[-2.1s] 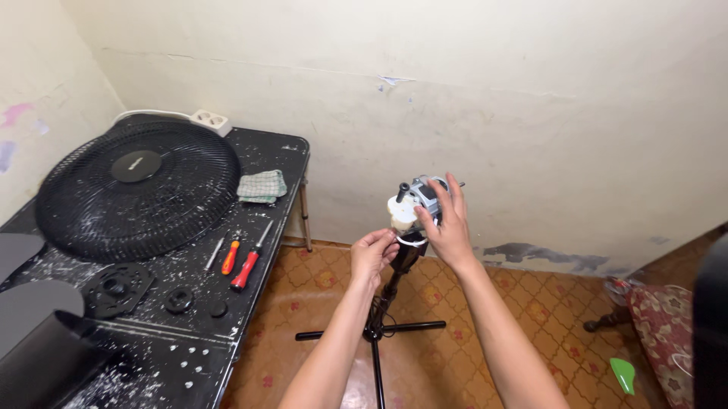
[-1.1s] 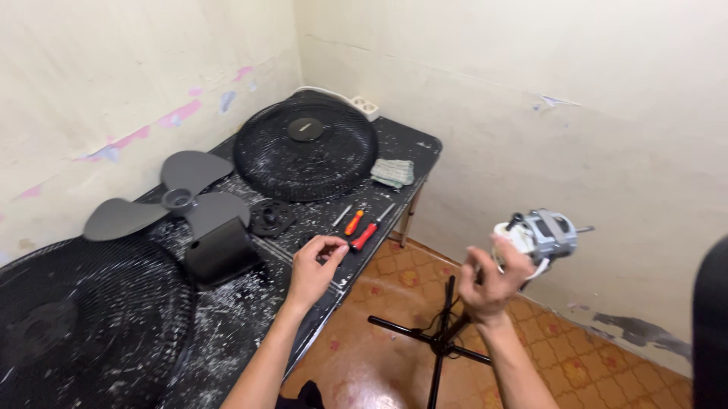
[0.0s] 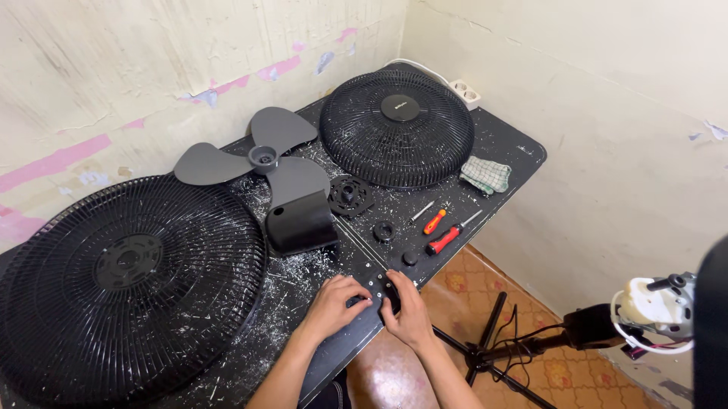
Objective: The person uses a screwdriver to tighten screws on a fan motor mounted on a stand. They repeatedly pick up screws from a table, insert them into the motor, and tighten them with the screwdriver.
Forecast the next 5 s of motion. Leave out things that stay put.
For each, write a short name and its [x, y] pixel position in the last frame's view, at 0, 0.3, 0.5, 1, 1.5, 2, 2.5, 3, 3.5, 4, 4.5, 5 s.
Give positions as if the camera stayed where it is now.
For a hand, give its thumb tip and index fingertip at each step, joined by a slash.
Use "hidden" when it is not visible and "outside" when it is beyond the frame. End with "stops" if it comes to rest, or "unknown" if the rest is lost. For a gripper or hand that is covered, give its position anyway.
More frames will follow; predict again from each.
small silver screw: [369, 299] [366, 292] [363, 290] [350, 277] [355, 281] [413, 298] [535, 341] [647, 390] [707, 403] [690, 408] outside outside
left hand: [368, 304]/[366, 296] [360, 294]/[363, 287] [360, 289]/[363, 284] [347, 274]/[353, 278] [353, 281]/[354, 286] [340, 266]/[367, 278] [507, 288]/[567, 304] [619, 324]/[696, 347] [670, 324]/outside [654, 333]/outside [659, 332]/outside [673, 364]/outside
right hand: [387, 299]/[391, 273] [386, 301]/[391, 274] [386, 299]/[392, 272] [355, 288]/[357, 270] [359, 288]/[362, 280] [418, 299]/[422, 294] [529, 348]/[540, 340] [648, 400]/[658, 384] outside outside outside outside

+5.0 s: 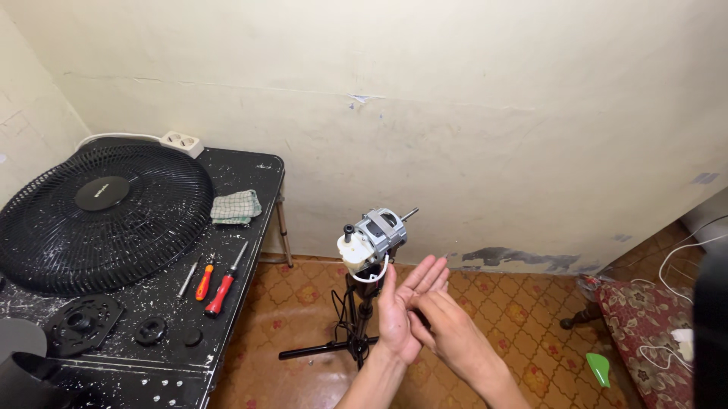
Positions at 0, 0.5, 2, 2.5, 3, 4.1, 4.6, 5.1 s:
small silver screw: [408, 308] [410, 288] [368, 252] [369, 249] hidden hidden hidden hidden
left hand: [386, 265]/[435, 254] [402, 289]/[413, 284] [370, 256]/[367, 257] [370, 254]/[372, 255] [347, 259]/[369, 249] [347, 256]/[368, 250] [328, 273]/[333, 265] [210, 273]/[207, 272]
right hand: [411, 320]/[412, 303] [413, 295]/[415, 288] [391, 269]/[392, 248] [387, 272]/[392, 247] [375, 260]/[401, 236] [371, 252]/[410, 220] stops

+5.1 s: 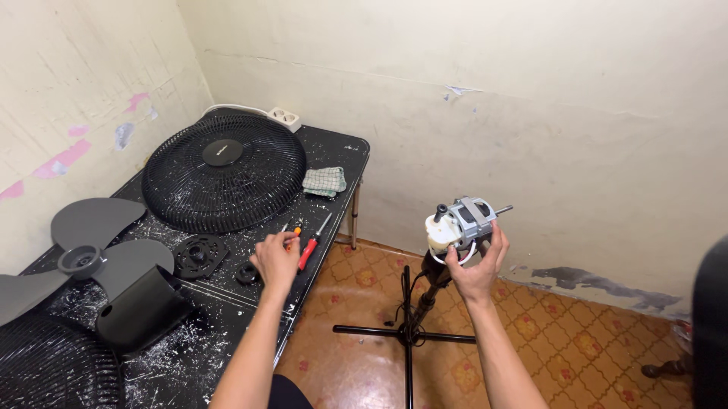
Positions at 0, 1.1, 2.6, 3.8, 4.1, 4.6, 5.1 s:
orange-handled screwdriver: [295, 234] [382, 246] [416, 265] [420, 271] [419, 269] [421, 266] [425, 263]
left hand: [297, 239]/[294, 239] [372, 248]/[372, 238] [401, 269]/[404, 260] [406, 272]/[412, 263] [408, 273]/[409, 266] [425, 265]/[418, 261] [414, 261]/[412, 267]

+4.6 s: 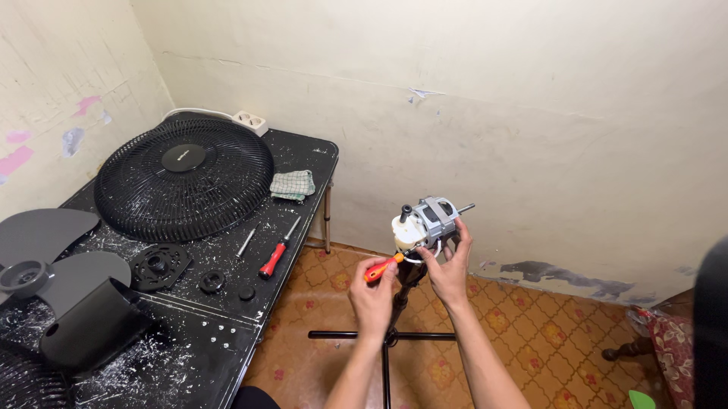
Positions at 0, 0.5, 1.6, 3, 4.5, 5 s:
orange-handled screwdriver: [388, 265] [391, 262] [399, 261] [402, 253] stops
silver fan motor with white gearbox: [427, 223] [427, 223] [427, 225] [439, 213] stops
left hand: [392, 264]/[386, 260] [381, 260]/[380, 266] [401, 267]/[394, 261] [405, 263]/[402, 243] [390, 253]/[403, 262] [392, 249]/[405, 257]
right hand: [419, 248]/[458, 218] [419, 248]/[458, 219] [417, 252]/[465, 216] [409, 243]/[398, 252] [419, 244]/[402, 251] [419, 245]/[410, 256]

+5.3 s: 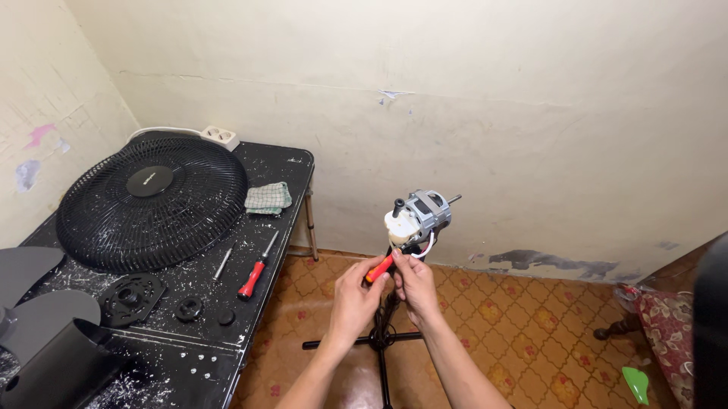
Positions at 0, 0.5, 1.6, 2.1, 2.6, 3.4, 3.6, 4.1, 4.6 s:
orange-handled screwdriver: [383, 266] [384, 262] [387, 254] [384, 256] [381, 268] [376, 281] [378, 270] [376, 270] [383, 272]
silver fan motor with white gearbox: [417, 217] [417, 217] [411, 218] [410, 220] [404, 229] stops
left hand: [384, 274]/[380, 257] [378, 268]/[378, 262] [382, 255]/[380, 258] [383, 261]/[376, 252] [383, 266]/[387, 280] [379, 268]/[382, 285] [379, 267]/[381, 286] [382, 274]/[371, 276] [387, 272]/[389, 280]
right hand: [399, 252]/[391, 265] [400, 252]/[391, 267] [415, 234]/[424, 196] [414, 237]/[424, 199] [409, 245]/[417, 207] [406, 249]/[414, 211] [406, 250]/[414, 211] [404, 250]/[414, 212] [405, 260]/[419, 211]

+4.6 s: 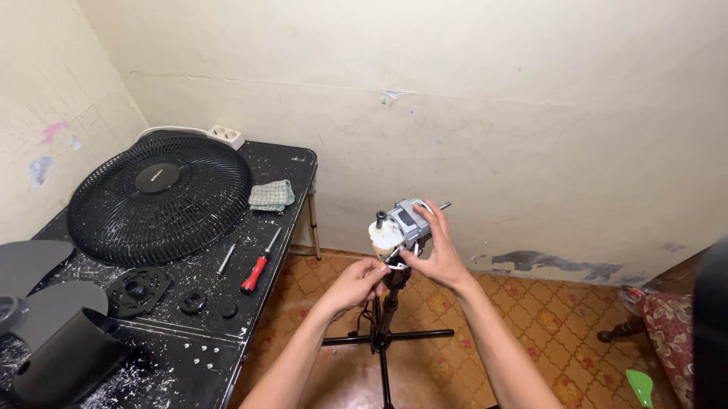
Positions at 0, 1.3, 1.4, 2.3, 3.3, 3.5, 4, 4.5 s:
left hand: [385, 268]/[388, 276] [390, 261]/[389, 277] [386, 263]/[388, 279] [389, 271]/[393, 283] [396, 280]/[383, 283] [389, 274]/[388, 287] [394, 273]/[387, 284] [370, 280]/[358, 270]
right hand: [403, 255]/[417, 207] [405, 254]/[432, 213] [405, 254]/[432, 213] [407, 258]/[430, 216] [409, 261]/[435, 219] [408, 262]/[433, 219] [406, 260]/[431, 218] [404, 255]/[429, 214]

